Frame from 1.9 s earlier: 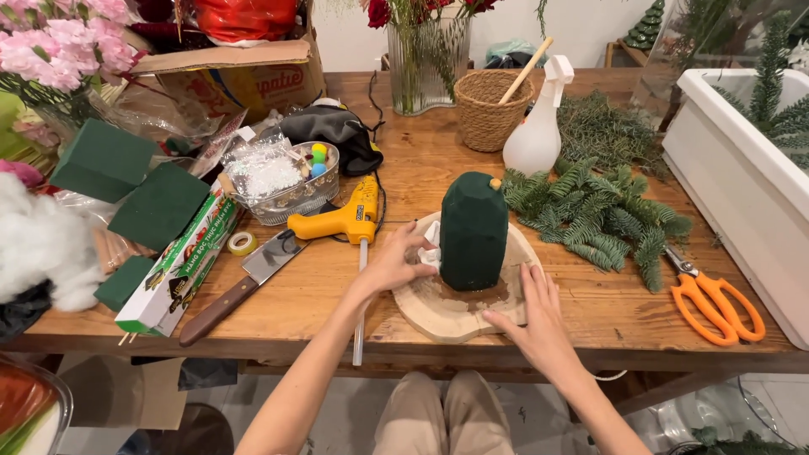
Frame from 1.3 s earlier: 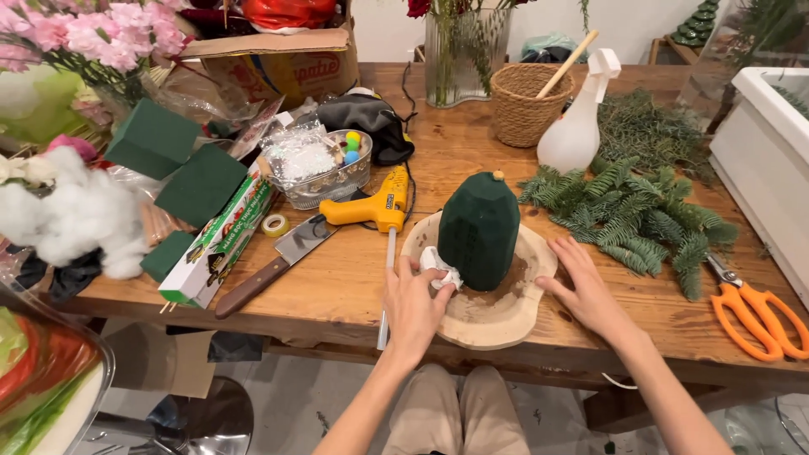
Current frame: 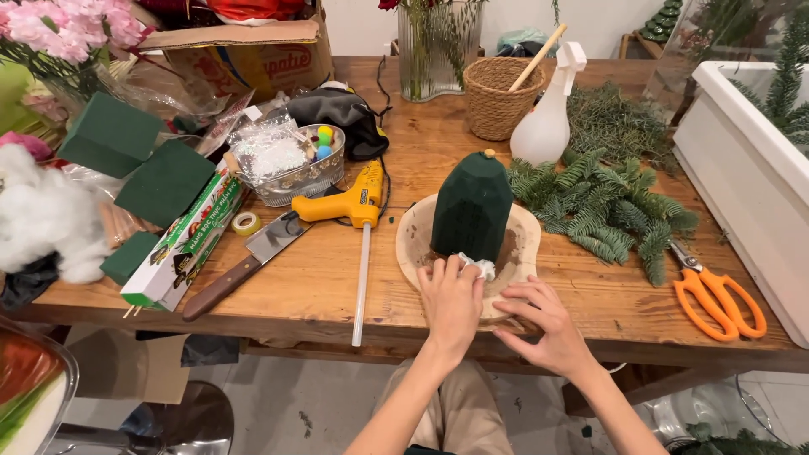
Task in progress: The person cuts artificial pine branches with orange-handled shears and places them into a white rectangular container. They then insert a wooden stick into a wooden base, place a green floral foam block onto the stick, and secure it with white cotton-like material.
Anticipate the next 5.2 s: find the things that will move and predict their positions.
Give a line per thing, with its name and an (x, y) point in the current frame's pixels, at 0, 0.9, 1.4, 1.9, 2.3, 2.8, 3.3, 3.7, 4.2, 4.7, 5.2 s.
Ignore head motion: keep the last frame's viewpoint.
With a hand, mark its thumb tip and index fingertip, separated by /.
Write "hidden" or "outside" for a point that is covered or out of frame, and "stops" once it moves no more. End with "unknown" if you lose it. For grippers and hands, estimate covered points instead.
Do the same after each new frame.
crumpled white tissue: (478, 267) (484, 268) (484, 268) (561, 287) (704, 350) outside hidden hidden hidden hidden hidden
left hand: (480, 277)/(478, 274) (483, 281)/(479, 282) (483, 281)/(479, 281) (567, 305)/(561, 295) (693, 360)/(699, 362) (777, 453)/outside outside (767, 429)/(769, 431) (518, 200)/(477, 151) (503, 201)/(494, 142) (499, 203)/(491, 146)
right hand: (495, 333)/(495, 305) (497, 333)/(498, 309) (497, 333)/(497, 310) (556, 318)/(574, 286) (686, 359)/(702, 339) outside outside outside (580, 299)/(615, 242) (493, 297)/(534, 234) (492, 295)/(530, 235)

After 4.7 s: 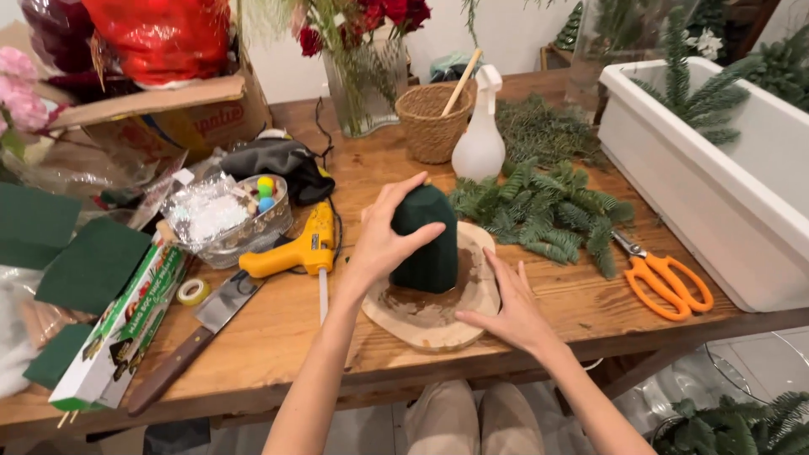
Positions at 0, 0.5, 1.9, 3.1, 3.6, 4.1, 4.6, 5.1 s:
wooden slice dish base: (430, 297) (432, 297) (431, 297) (428, 292) (432, 291) (441, 310) (447, 309) (450, 313)
carved green floral foam cone: (423, 239) (423, 239) (424, 238) (422, 235) (427, 235) (442, 250) (455, 244) (448, 252)
left hand: (445, 231)/(426, 174) (441, 234)/(424, 178) (443, 231)/(425, 173) (355, 239)/(360, 239) (366, 246)/(353, 237) (355, 281)/(357, 269) (368, 276)/(362, 270) (368, 278)/(373, 277)
right hand: (458, 325)/(486, 253) (456, 323)/(482, 254) (455, 322)/(482, 254) (516, 261)/(514, 247) (509, 259)/(514, 246) (521, 253)/(515, 242) (541, 252)/(523, 242) (541, 250)/(520, 242)

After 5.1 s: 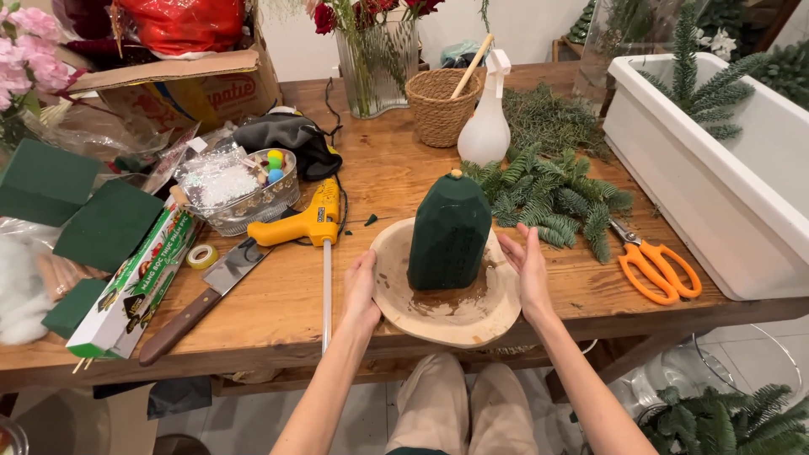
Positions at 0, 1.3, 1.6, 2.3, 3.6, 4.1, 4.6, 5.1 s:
wooden slice dish base: (447, 292) (420, 287) (414, 269) (420, 290) (419, 279) (392, 276) (381, 245) (395, 248)
carved green floral foam cone: (449, 234) (421, 239) (424, 241) (422, 236) (433, 222) (403, 218) (407, 182) (435, 198)
dark grey cloth: (289, 140) (289, 140) (289, 140) hidden (498, 286) (526, 273) (466, 283) (467, 297)
left hand: (371, 253)/(375, 253) (345, 240)/(352, 237) (345, 235)/(353, 233) (344, 240)/(349, 239) (355, 228)/(355, 231) (319, 234)/(316, 228) (309, 181)/(302, 173) (339, 181)/(330, 172)
right hand: (539, 230)/(520, 224) (343, 132)/(340, 113) (318, 146)/(313, 122) unknown

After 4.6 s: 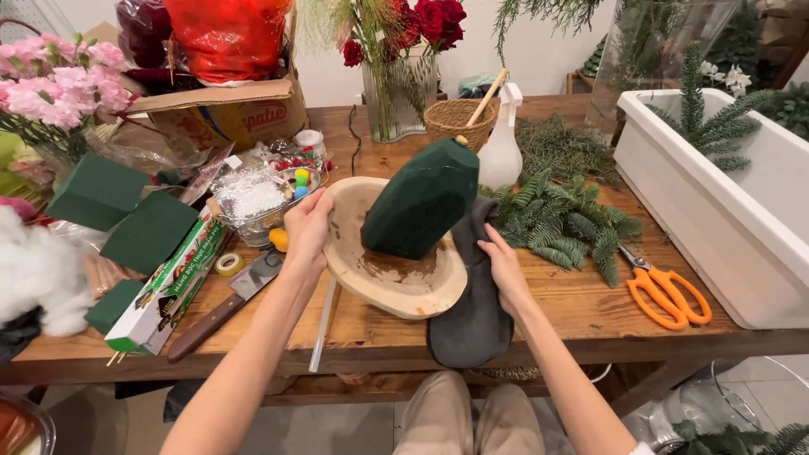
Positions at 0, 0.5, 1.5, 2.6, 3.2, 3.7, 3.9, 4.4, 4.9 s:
wooden slice dish base: (393, 258) (407, 262) (414, 252) (408, 263) (411, 297) (422, 289) (420, 274) (430, 297) (436, 289)
carved green floral foam cone: (420, 200) (446, 216) (464, 210) (440, 211) (413, 240) (403, 234) (381, 224) (432, 241) (433, 230)
dark grey cloth: (473, 297) (474, 311) (475, 315) (478, 309) (507, 291) (512, 273) stops
left hand: (330, 196)/(323, 188) (357, 196)/(349, 188) (377, 181)/(366, 175) (360, 200)/(353, 195) (337, 269)/(334, 262) (342, 283)/(339, 278) (339, 276)/(341, 268) (353, 262)/(350, 252) (364, 259)/(362, 251)
right hand: (479, 241)/(485, 222) (469, 257)/(463, 237) (480, 294)/(455, 254) (476, 291)/(449, 260) (504, 278)/(484, 256) (507, 252)/(498, 230) (498, 237)/(472, 248) (484, 265)/(481, 270) (487, 258)/(487, 264)

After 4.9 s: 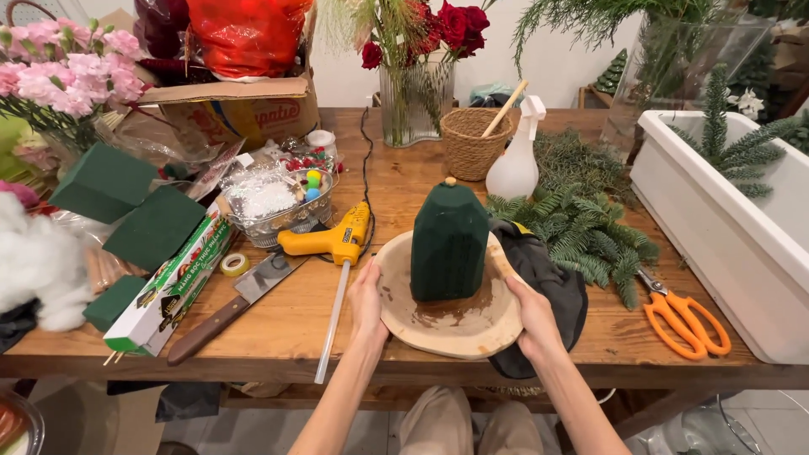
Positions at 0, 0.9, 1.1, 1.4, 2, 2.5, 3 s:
wooden slice dish base: (449, 303) (443, 304) (446, 310) (443, 311) (434, 314) stops
carved green floral foam cone: (449, 243) (440, 245) (435, 255) stops
left hand: (375, 269)/(373, 259) (380, 266)/(374, 258) (426, 295)/(394, 240) (432, 304)/(407, 242) (432, 304)/(414, 249) (433, 302)/(416, 250) (438, 279)/(412, 213)
right hand: (505, 276)/(503, 281) (498, 276)/(498, 279) (496, 282)/(497, 289) (495, 280)/(499, 293) (428, 314)/(454, 244) (434, 306)/(453, 249) (429, 311)/(455, 245)

